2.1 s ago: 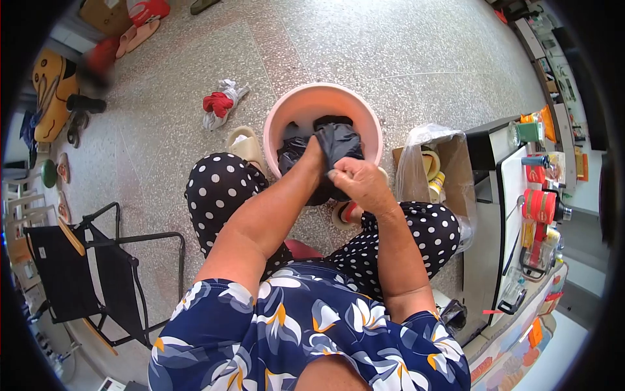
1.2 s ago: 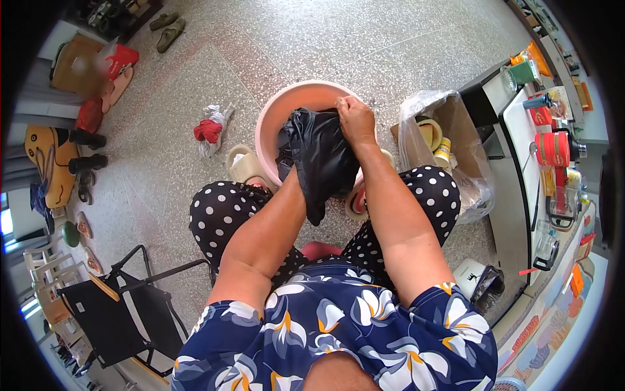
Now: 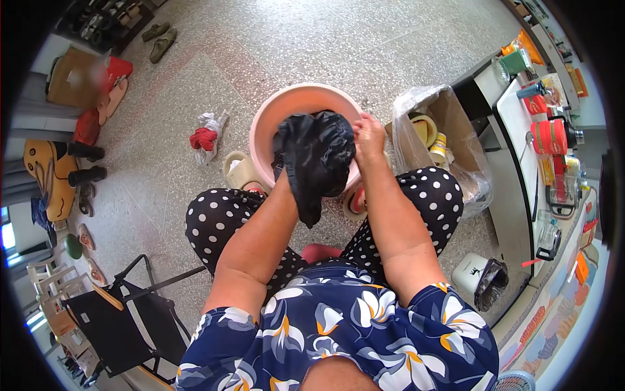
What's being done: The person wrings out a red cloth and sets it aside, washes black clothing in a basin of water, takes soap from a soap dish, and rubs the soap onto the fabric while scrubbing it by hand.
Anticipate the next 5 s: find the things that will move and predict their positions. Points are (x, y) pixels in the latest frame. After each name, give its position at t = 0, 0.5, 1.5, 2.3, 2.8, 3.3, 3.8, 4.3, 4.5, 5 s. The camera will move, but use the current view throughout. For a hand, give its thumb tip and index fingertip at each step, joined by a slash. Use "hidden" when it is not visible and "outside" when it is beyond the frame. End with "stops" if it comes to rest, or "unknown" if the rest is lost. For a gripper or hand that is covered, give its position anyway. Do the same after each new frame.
black garment with yellow logo: (314, 158) (327, 163) (323, 161) (312, 154) (299, 135) (295, 129) (298, 131) (300, 133) (299, 131) (304, 136)
small pale soap piece: hidden hidden hidden hidden hidden (356, 92) (341, 98) (346, 94) hidden hidden
left hand: (355, 157)/(354, 140) (336, 145)/(341, 141) (327, 132)/(335, 125) (305, 117)/(315, 113) (307, 97)/(318, 89) (282, 81)/(311, 80) (291, 87)/(307, 89) (286, 89)/(307, 90) (279, 87)/(302, 88) (291, 91)/(310, 100)
right hand: (362, 117)/(357, 112) (339, 111)/(336, 111) (341, 106)/(342, 104) (324, 115)/(329, 100) (336, 105)/(339, 96) (339, 89)/(338, 80) (320, 99)/(329, 98) (330, 95)/(334, 96) (326, 103)/(329, 106) (327, 91)/(332, 83)

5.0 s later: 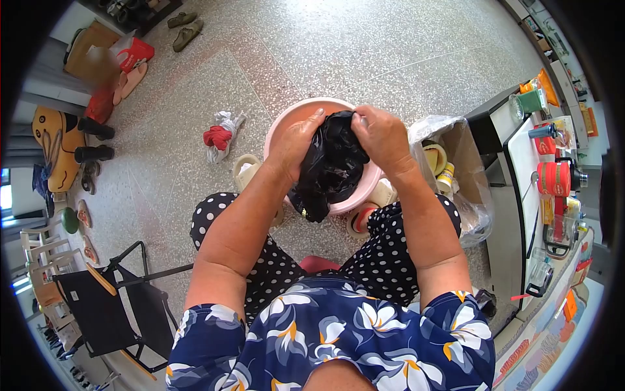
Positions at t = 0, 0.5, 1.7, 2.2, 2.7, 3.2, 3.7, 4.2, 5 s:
black garment with yellow logo: (325, 156) (324, 154) (329, 151) (323, 153) (326, 148) (326, 151) (325, 147) (327, 143) (322, 144)
left hand: (319, 110)/(336, 122) (320, 113)/(337, 114) (331, 120)/(343, 119) (334, 124)/(338, 104) (333, 127)/(337, 104) (334, 124)/(336, 107) (323, 123)/(328, 111) (312, 123)/(321, 113) (319, 112)/(320, 111)
right hand: (354, 116)/(359, 109) (367, 101)/(362, 102) (362, 108)/(361, 114) (347, 121)/(345, 118) (359, 110)/(363, 113) (360, 107)/(359, 118) (349, 115)/(351, 116) (354, 120)/(359, 118) (347, 123)/(341, 126)

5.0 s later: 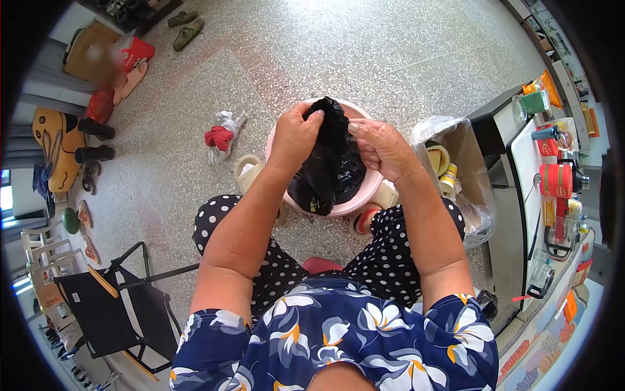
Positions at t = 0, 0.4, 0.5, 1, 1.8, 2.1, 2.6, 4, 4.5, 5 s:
black garment with yellow logo: (326, 147) (322, 148) (323, 143) (332, 144) (333, 142) (338, 143) (339, 186) (331, 111) (344, 105) (340, 116)
left hand: (324, 114)/(324, 113) (300, 116)/(303, 102) (298, 117)/(302, 102) (328, 122)/(333, 118) (324, 124)/(329, 117) (337, 123)/(346, 114) (330, 108)/(351, 106) (300, 95)/(320, 88) (334, 111)/(365, 107) (340, 131)/(338, 126)
right hand: (353, 127)/(346, 129) (357, 126)/(363, 126) (372, 118)/(379, 119) (361, 116)/(366, 124) (382, 101)/(391, 115) (386, 94)/(388, 109) (342, 100)/(338, 100) (335, 139)/(339, 133) (321, 125)/(321, 118) (320, 124)/(318, 120)

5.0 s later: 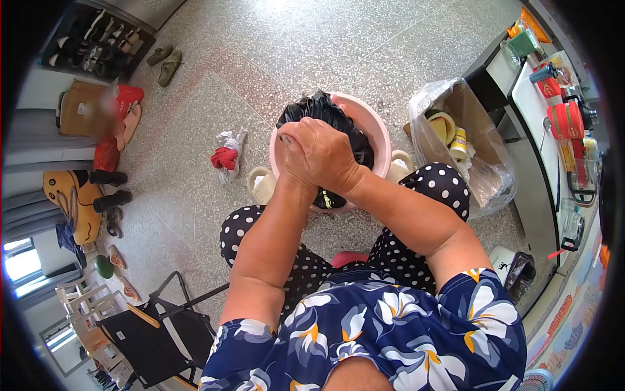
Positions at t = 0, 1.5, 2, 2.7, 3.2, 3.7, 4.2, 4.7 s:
black garment with yellow logo: (320, 112) (293, 115) (316, 141) (357, 150) (317, 167) (329, 175) (319, 171) (324, 174)
left hand: (327, 127)/(324, 121) (227, 112)/(256, 91) (245, 110)/(265, 97) (319, 156)/(332, 151) (314, 156)/(324, 148) (323, 161)/(337, 157) (305, 159)/(314, 152) (305, 158)/(317, 151)
right hand: (298, 128)/(295, 124) (305, 189)/(317, 179) (348, 157)/(348, 161) (317, 153)/(318, 153) (324, 149)/(321, 140) (333, 146)/(327, 144) (342, 164)/(333, 155) (354, 151)/(349, 145)

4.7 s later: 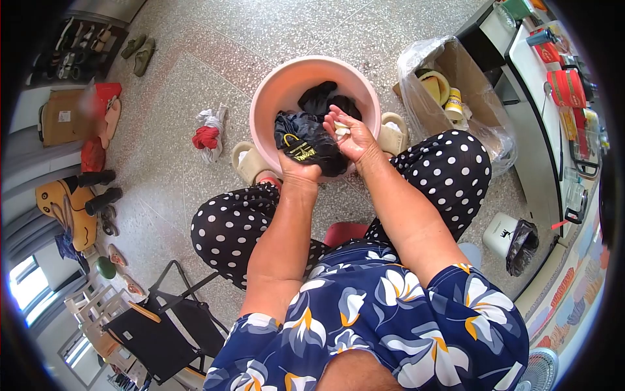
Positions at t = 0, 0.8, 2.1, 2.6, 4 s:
black garment with yellow logo: (306, 142) (296, 139) (275, 118) (254, 120) (246, 134)
left hand: (284, 126)/(296, 117) (279, 134)/(290, 122) (199, 106)/(212, 88) (225, 103)/(240, 91) (216, 119)/(233, 106)
right hand: (338, 115)/(332, 109) (331, 127)/(331, 127) (339, 146)/(339, 137) (288, 116)/(287, 118) (282, 127)/(283, 128)

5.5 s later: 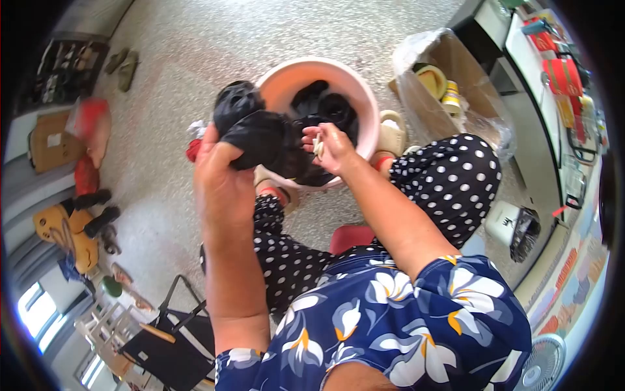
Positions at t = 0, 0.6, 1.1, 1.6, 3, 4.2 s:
black garment with yellow logo: (259, 135) (271, 122) (268, 132) (254, 116) (262, 93) (276, 113)
small pale soap piece: (318, 147) hidden hidden (326, 159) hidden hidden
left hand: (237, 145)/(240, 107) (255, 114)/(258, 103) (249, 112)/(249, 98) (244, 130)/(235, 81) (238, 99)/(247, 83) (245, 101)/(252, 82)
right hand: (318, 128)/(305, 132) (297, 106)/(287, 106) (285, 138)/(289, 134) (302, 136)/(295, 132) (282, 113)/(293, 94) (315, 123)/(309, 115)

